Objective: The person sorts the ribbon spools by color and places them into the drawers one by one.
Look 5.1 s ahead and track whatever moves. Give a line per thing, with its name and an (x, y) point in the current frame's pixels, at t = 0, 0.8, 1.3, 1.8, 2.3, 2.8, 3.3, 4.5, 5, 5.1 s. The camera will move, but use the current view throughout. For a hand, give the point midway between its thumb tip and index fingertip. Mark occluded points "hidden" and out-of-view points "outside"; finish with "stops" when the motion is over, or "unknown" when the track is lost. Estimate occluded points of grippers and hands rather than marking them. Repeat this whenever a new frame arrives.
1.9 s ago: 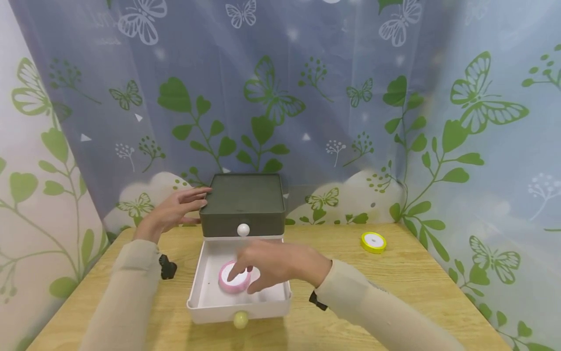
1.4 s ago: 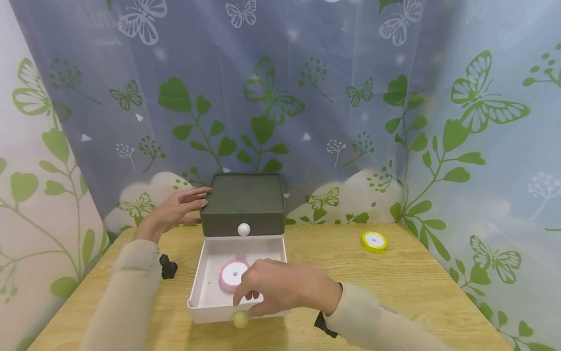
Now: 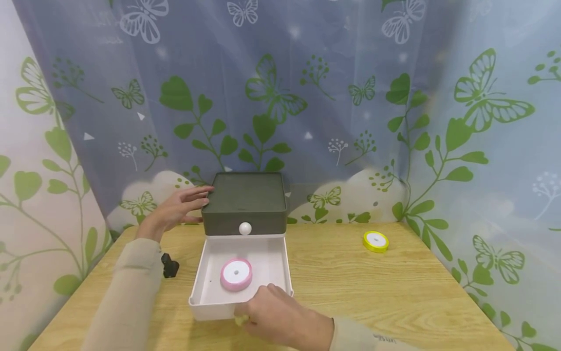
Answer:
pink ribbon spool: (236, 274) (239, 255) (240, 246) hidden hidden hidden hidden hidden hidden hidden
white drawer with yellow-green knob: (242, 281) (244, 266) (242, 258) (241, 251) (241, 247) stops
right hand: (248, 313) (253, 285) (246, 267) (246, 255) (246, 249) (246, 248) (251, 252) (247, 266) (245, 273) (246, 275)

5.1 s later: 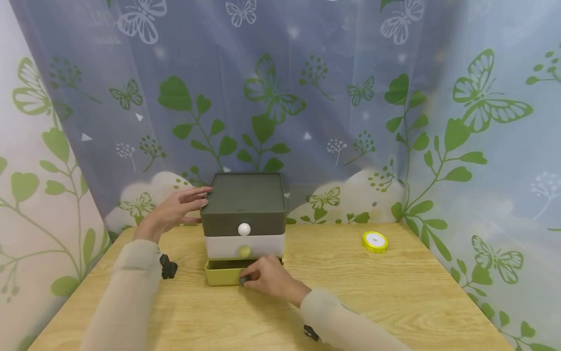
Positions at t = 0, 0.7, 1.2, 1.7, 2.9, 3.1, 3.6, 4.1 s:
yellow-green drawer with dark knob: (240, 273) (241, 277) (241, 280) (241, 282) (243, 288) (244, 289) (245, 292) (244, 294)
right hand: (245, 275) (246, 285) (246, 290) (246, 293) (247, 306) (248, 307) (248, 313) (245, 317)

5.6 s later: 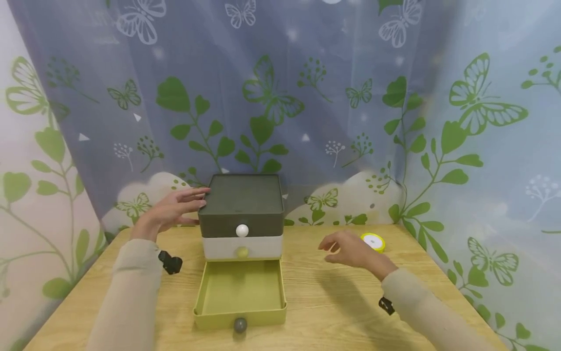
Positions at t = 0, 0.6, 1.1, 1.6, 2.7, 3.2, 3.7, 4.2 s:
yellow ribbon spool: (373, 242) (368, 242) (366, 243) (366, 248) (346, 253) (330, 255) (316, 259) (299, 265)
right hand: (320, 251) (356, 242) (359, 242) (360, 249) (340, 255) (325, 259) (313, 264) (297, 270)

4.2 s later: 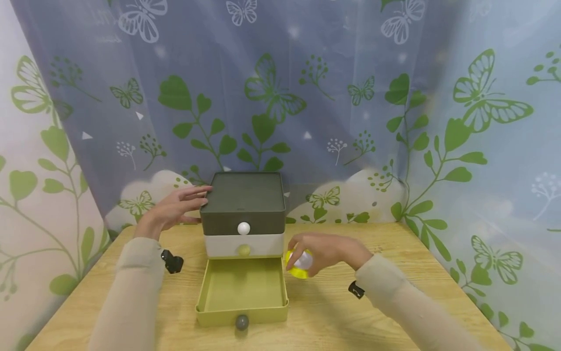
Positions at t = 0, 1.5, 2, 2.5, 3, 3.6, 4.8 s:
yellow ribbon spool: (300, 263) (259, 283) stops
right hand: (299, 268) (261, 288) (258, 289) (256, 291) (253, 292) (255, 284) (252, 292)

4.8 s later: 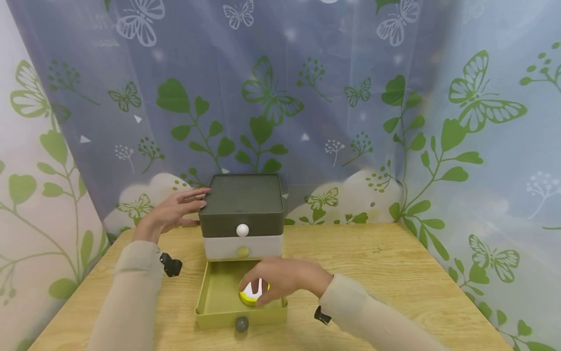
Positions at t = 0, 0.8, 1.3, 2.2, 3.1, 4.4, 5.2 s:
yellow-green drawer with dark knob: (238, 294) (239, 294) (239, 294) (239, 290) (238, 282) (239, 275) (239, 271)
yellow ribbon spool: (254, 290) (254, 290) (254, 290) (255, 279) (256, 268) hidden hidden
right hand: (251, 294) (246, 318) (252, 320) (251, 310) (247, 292) (244, 277) (246, 270)

